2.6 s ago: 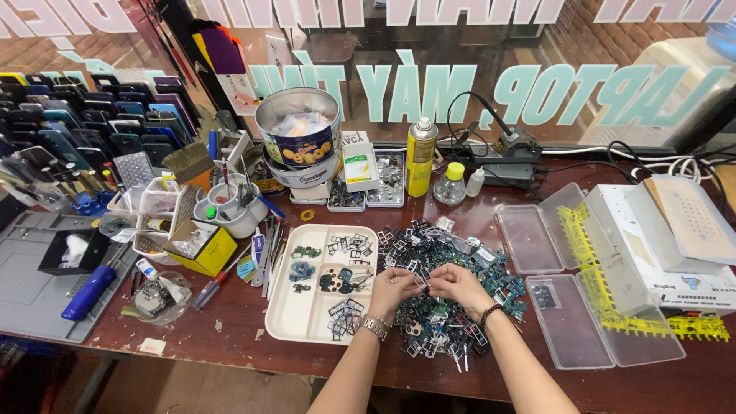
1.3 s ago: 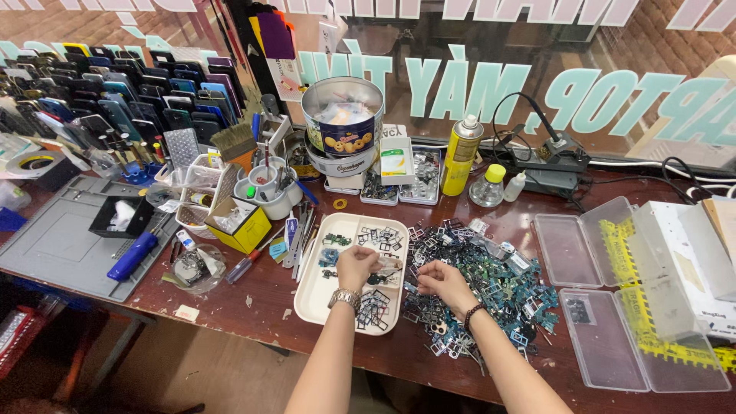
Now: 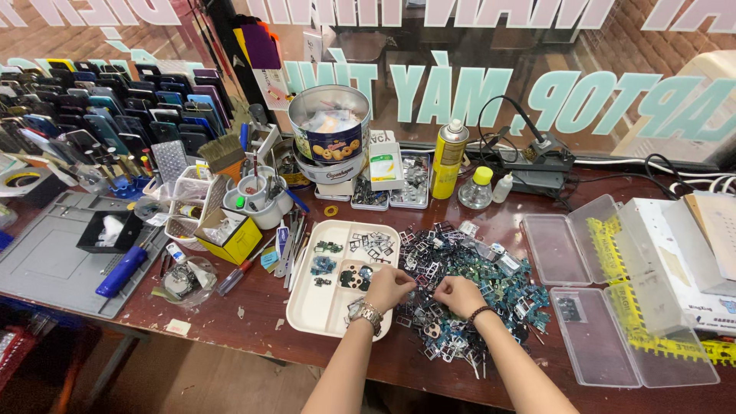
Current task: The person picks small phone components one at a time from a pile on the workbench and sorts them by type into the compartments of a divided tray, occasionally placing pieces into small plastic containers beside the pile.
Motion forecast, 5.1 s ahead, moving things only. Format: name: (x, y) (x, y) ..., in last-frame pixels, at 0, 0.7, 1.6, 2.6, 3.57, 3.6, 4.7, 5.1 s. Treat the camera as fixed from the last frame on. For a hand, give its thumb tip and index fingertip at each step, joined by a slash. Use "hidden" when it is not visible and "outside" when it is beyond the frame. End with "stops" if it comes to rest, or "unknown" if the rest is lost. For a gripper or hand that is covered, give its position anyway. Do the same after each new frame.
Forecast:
small dark SIM card tray: hidden hidden hidden hidden (433, 291) (433, 289) (426, 272) (389, 276)
left hand: (415, 286)/(413, 285) (457, 302)/(449, 293) (357, 248)/(354, 242) (393, 261)/(394, 259) (428, 290)/(429, 286) (429, 287)/(430, 283) (420, 275)/(420, 270) (388, 283)/(384, 280)
right hand: (434, 296)/(438, 293) (481, 278)/(486, 270) (449, 280)/(446, 277) (423, 272)/(421, 265) (436, 293)/(438, 291) (436, 291)/(436, 288) (434, 280)/(433, 264) (424, 280)/(428, 263)

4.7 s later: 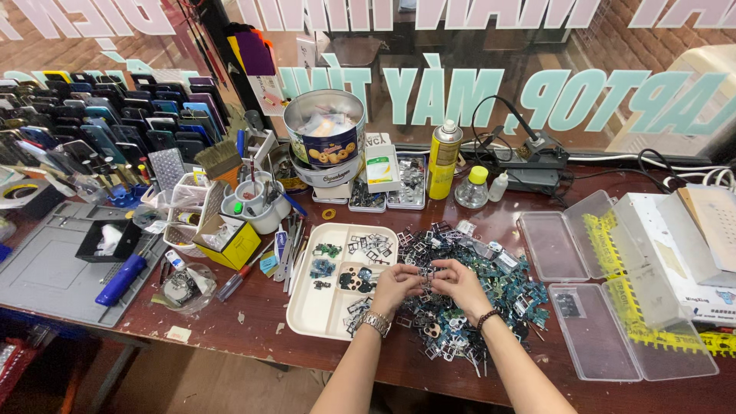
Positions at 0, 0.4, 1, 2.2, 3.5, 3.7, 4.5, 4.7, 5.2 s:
small black phone parts cluster: (322, 284) (322, 284) (322, 284) (322, 284) (322, 284) (322, 284) (322, 284) (329, 289) (322, 311)
small dark SIM card tray: (425, 273) (389, 278) hidden hidden hidden hidden hidden hidden hidden
small black phone component: hidden hidden hidden (482, 281) (435, 266) (427, 264) (326, 279) hidden hidden
left hand: (420, 276)/(419, 271) (388, 285)/(384, 282) (398, 283)/(397, 277) (413, 258)/(414, 255) (423, 259)/(425, 261) (424, 263)/(425, 265) (326, 285)/(325, 278) (328, 289)/(335, 281) (319, 303)/(322, 299)
right hand: (434, 281)/(432, 264) (424, 281)/(427, 264) (430, 296)/(429, 290) (470, 284)/(483, 277) (449, 261)/(442, 261) (431, 270)/(428, 264) (409, 272)/(403, 269) (411, 272)/(405, 268) (419, 270)/(412, 266)

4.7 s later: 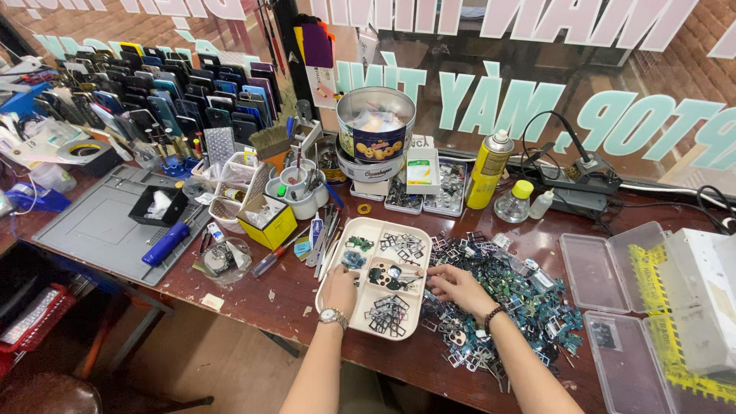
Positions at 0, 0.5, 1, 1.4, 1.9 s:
small black phone parts cluster: (355, 282) (343, 303) (331, 308) stops
left hand: (349, 283)/(357, 276) (338, 295)/(341, 291) (438, 275)/(434, 270) (447, 285)/(447, 277) (453, 287)/(450, 279)
right hand: (435, 278)/(428, 274) (444, 278)/(436, 273) (497, 279)/(497, 266) (460, 291)/(465, 264) (468, 280)/(471, 275)

